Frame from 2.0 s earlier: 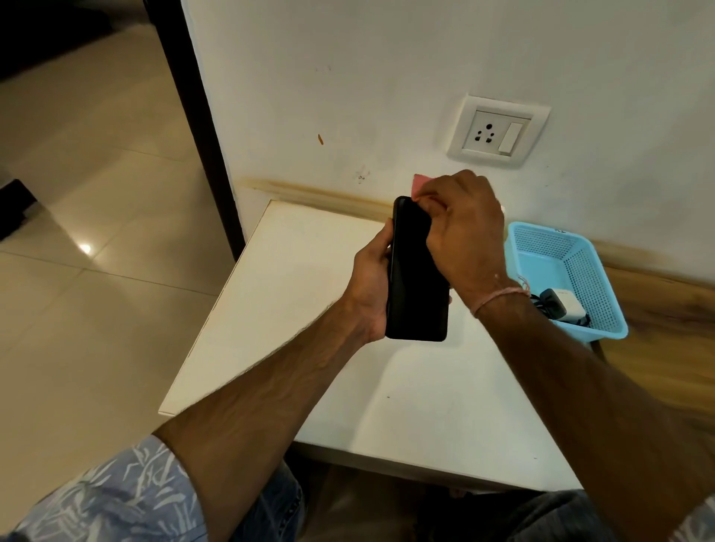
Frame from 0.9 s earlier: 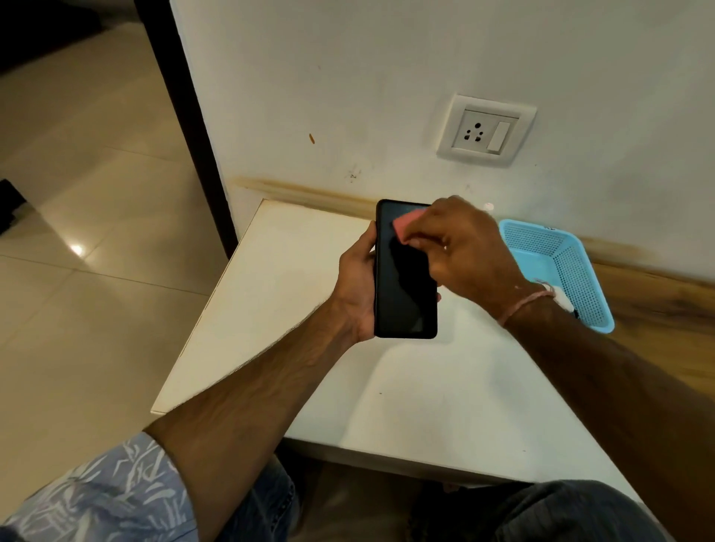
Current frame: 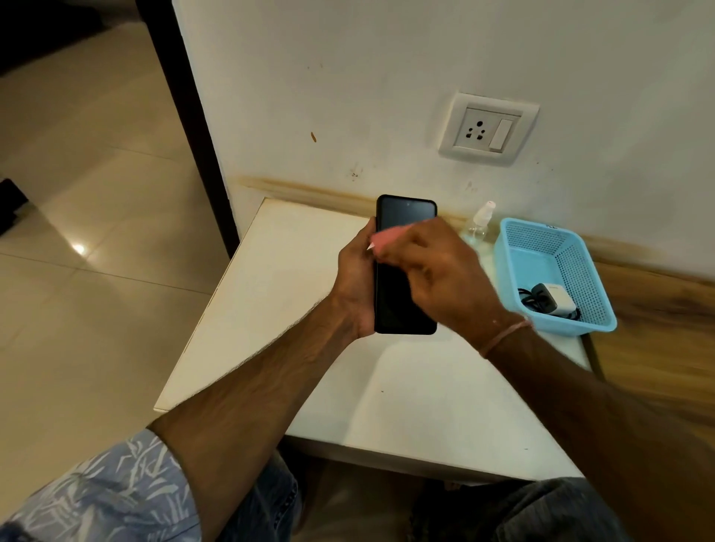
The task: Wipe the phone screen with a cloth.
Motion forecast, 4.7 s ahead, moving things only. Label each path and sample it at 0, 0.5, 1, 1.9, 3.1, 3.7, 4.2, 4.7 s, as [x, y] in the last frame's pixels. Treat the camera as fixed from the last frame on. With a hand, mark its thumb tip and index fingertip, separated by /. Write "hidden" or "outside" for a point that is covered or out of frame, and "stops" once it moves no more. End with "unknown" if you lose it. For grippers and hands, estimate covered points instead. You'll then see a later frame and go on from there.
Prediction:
black smartphone: [398, 274] [391, 275] [405, 262] [395, 246] [393, 252] [394, 252] [388, 251] [395, 255]
pink cleaning cloth: [390, 237] [389, 240] [422, 221] [398, 256] [402, 287] [416, 284] [403, 296] [419, 261]
left hand: [387, 223]/[427, 245] [382, 220]/[425, 241] [380, 220]/[425, 241] [376, 216]/[422, 239] stops
right hand: [403, 254]/[386, 248] [400, 261]/[387, 258] [426, 241]/[414, 237] [407, 279]/[390, 275] [419, 298]/[404, 292] [424, 301]/[413, 295] [406, 318]/[400, 310] [426, 284]/[411, 271]

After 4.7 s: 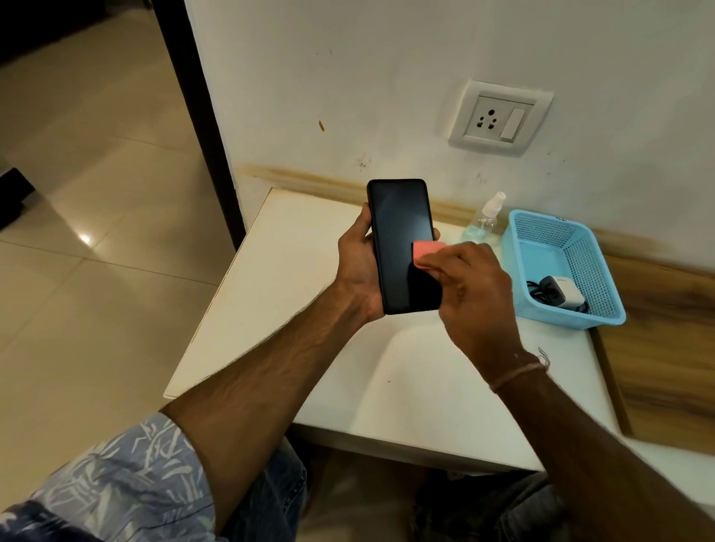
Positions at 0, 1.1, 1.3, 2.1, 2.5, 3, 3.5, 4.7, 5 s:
black smartphone: [403, 246] [404, 245] [411, 254] [408, 221] [400, 269] [398, 260] [406, 226] [406, 273] [411, 245]
pink cleaning cloth: [428, 251] [399, 280] [424, 230] [415, 246] [412, 215] [413, 206] [411, 260] [404, 219] [419, 311]
left hand: [381, 203]/[431, 226] [382, 203]/[432, 230] [391, 209]/[440, 233] [385, 206]/[436, 231] [391, 208]/[435, 231] [392, 207]/[435, 228] [385, 206]/[434, 231] [396, 212]/[439, 233] [388, 208]/[439, 230]
right hand: [435, 275]/[420, 261] [413, 298]/[391, 291] [438, 241]/[425, 216] [421, 290]/[403, 258] [405, 259]/[395, 228] [405, 241]/[403, 207] [410, 304]/[402, 266] [415, 223]/[424, 209] [409, 347]/[433, 293]

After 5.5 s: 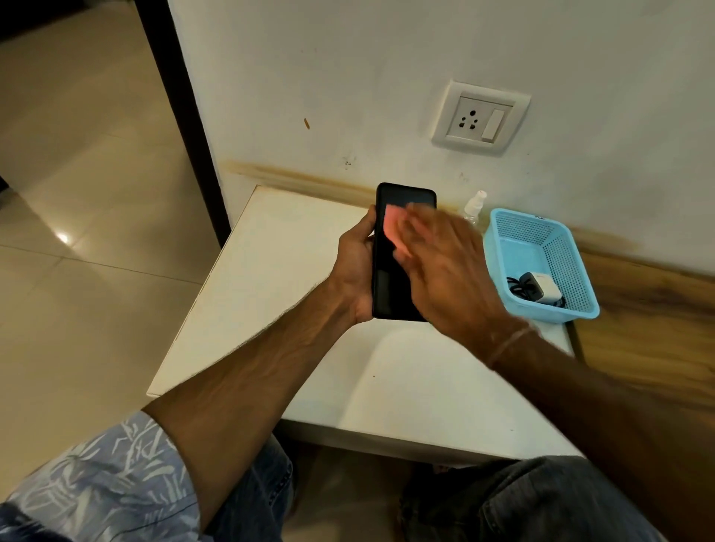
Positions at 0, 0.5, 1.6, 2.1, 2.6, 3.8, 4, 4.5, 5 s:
black smartphone: [393, 259] [393, 241] [395, 207] [382, 252] [386, 238] [377, 239] [379, 241] [389, 210] [380, 252]
pink cleaning cloth: [395, 226] [387, 285] [366, 226] [398, 184] [391, 270] [372, 283] [381, 292] [374, 237] [388, 305]
left hand: [385, 206]/[430, 231] [369, 203]/[415, 229] [367, 212]/[413, 226] [372, 204]/[418, 220] [363, 208]/[415, 232] [349, 206]/[405, 231] [350, 207]/[407, 230] [362, 211]/[411, 236] [350, 216]/[407, 237]
right hand: [405, 250]/[405, 222] [412, 310]/[390, 266] [359, 253]/[360, 209] [387, 209]/[397, 168] [393, 300]/[388, 255] [368, 320]/[362, 272] [386, 325]/[373, 281] [364, 274]/[367, 229] [406, 325]/[392, 290]

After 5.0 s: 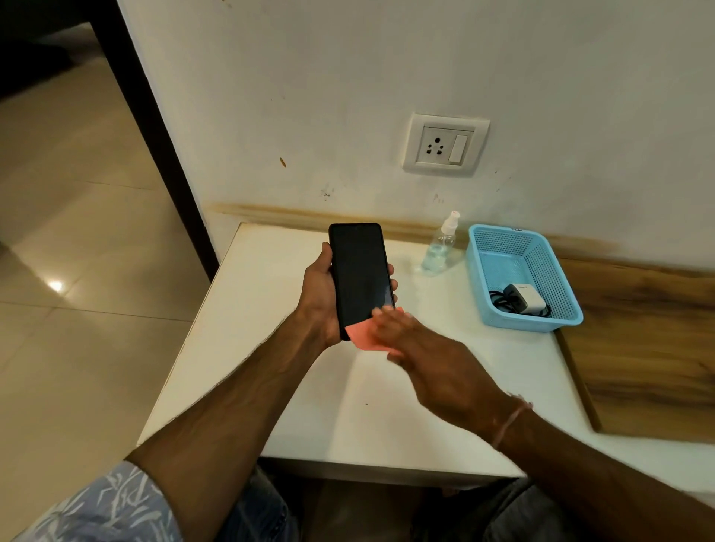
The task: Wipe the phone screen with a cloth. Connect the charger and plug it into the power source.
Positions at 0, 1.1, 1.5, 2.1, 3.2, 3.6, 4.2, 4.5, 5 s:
black smartphone: [362, 279] [383, 268] [403, 259] [406, 260] [373, 292] [379, 297] [390, 310] stops
pink cleaning cloth: [370, 333] hidden hidden hidden [449, 318] stops
left hand: [330, 247]/[387, 262] [356, 224]/[408, 245] [356, 217]/[399, 234] [357, 218]/[405, 238] [339, 261]/[354, 277] [341, 263]/[348, 285] [372, 275]/[356, 267] [482, 265]/[475, 262] [512, 301]/[504, 290]
right hand: [391, 351]/[374, 317] [426, 249]/[403, 235] [427, 250]/[402, 257] [426, 253]/[402, 255] [387, 278]/[378, 279] [398, 278]/[394, 282] [407, 275]/[408, 275] [511, 263]/[504, 253] [531, 311]/[512, 284]

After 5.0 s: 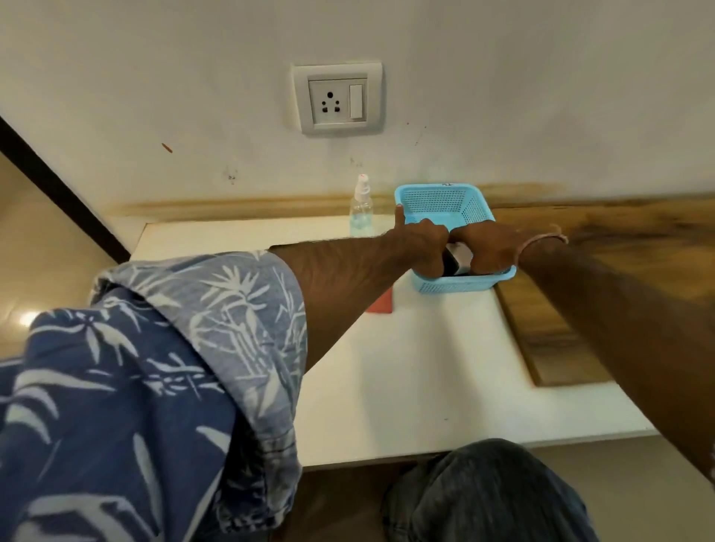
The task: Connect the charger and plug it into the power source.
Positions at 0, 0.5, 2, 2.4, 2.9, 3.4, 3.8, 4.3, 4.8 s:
white charger with black cable: [458, 258] [458, 246] [287, 252] [254, 231] [230, 241] [133, 248] [121, 229] [157, 166] [171, 164]
left hand: [442, 263]/[433, 253] [435, 248]/[429, 247] [288, 256]/[299, 253] [260, 241]/[271, 238] [221, 246]/[246, 252] [130, 251]/[157, 257] [120, 224]/[154, 233] [133, 164]/[174, 181] [153, 161]/[192, 175]
right hand: [464, 271]/[445, 244] [461, 266]/[453, 236] [361, 290]/[358, 282] [352, 296]/[341, 276] [348, 273]/[340, 272] [458, 250]/[455, 252] [381, 252]/[380, 251] [317, 296]/[315, 281] [356, 348]/[339, 336]

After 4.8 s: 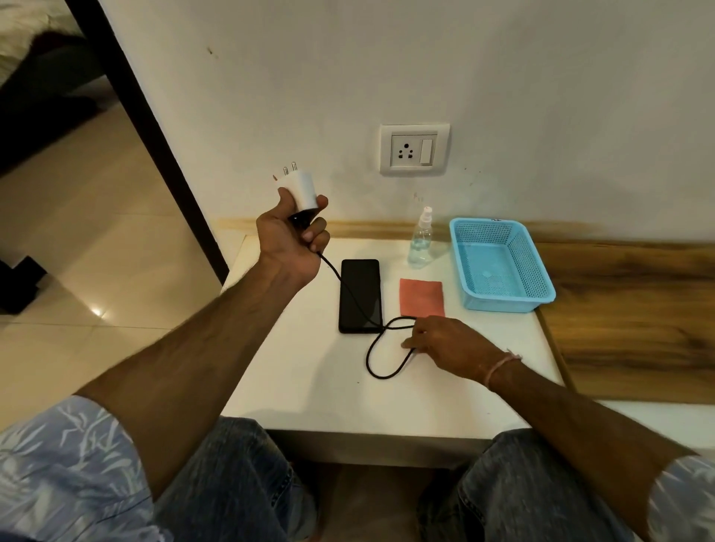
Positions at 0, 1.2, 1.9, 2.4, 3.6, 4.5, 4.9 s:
white charger with black cable: [298, 193] [402, 167] [405, 166] stops
left hand: [290, 191]/[314, 202] [398, 173]/[385, 169] [402, 171]/[391, 165] [401, 165]/[396, 172] [405, 322]/[400, 321] [417, 340]/[398, 341] [327, 305]/[381, 287]
right hand: [414, 346]/[399, 336] [408, 164]/[418, 168] [414, 161]/[422, 168] [415, 152]/[424, 161] [417, 329]/[416, 332] [414, 325]/[414, 332] [409, 340]/[407, 334]

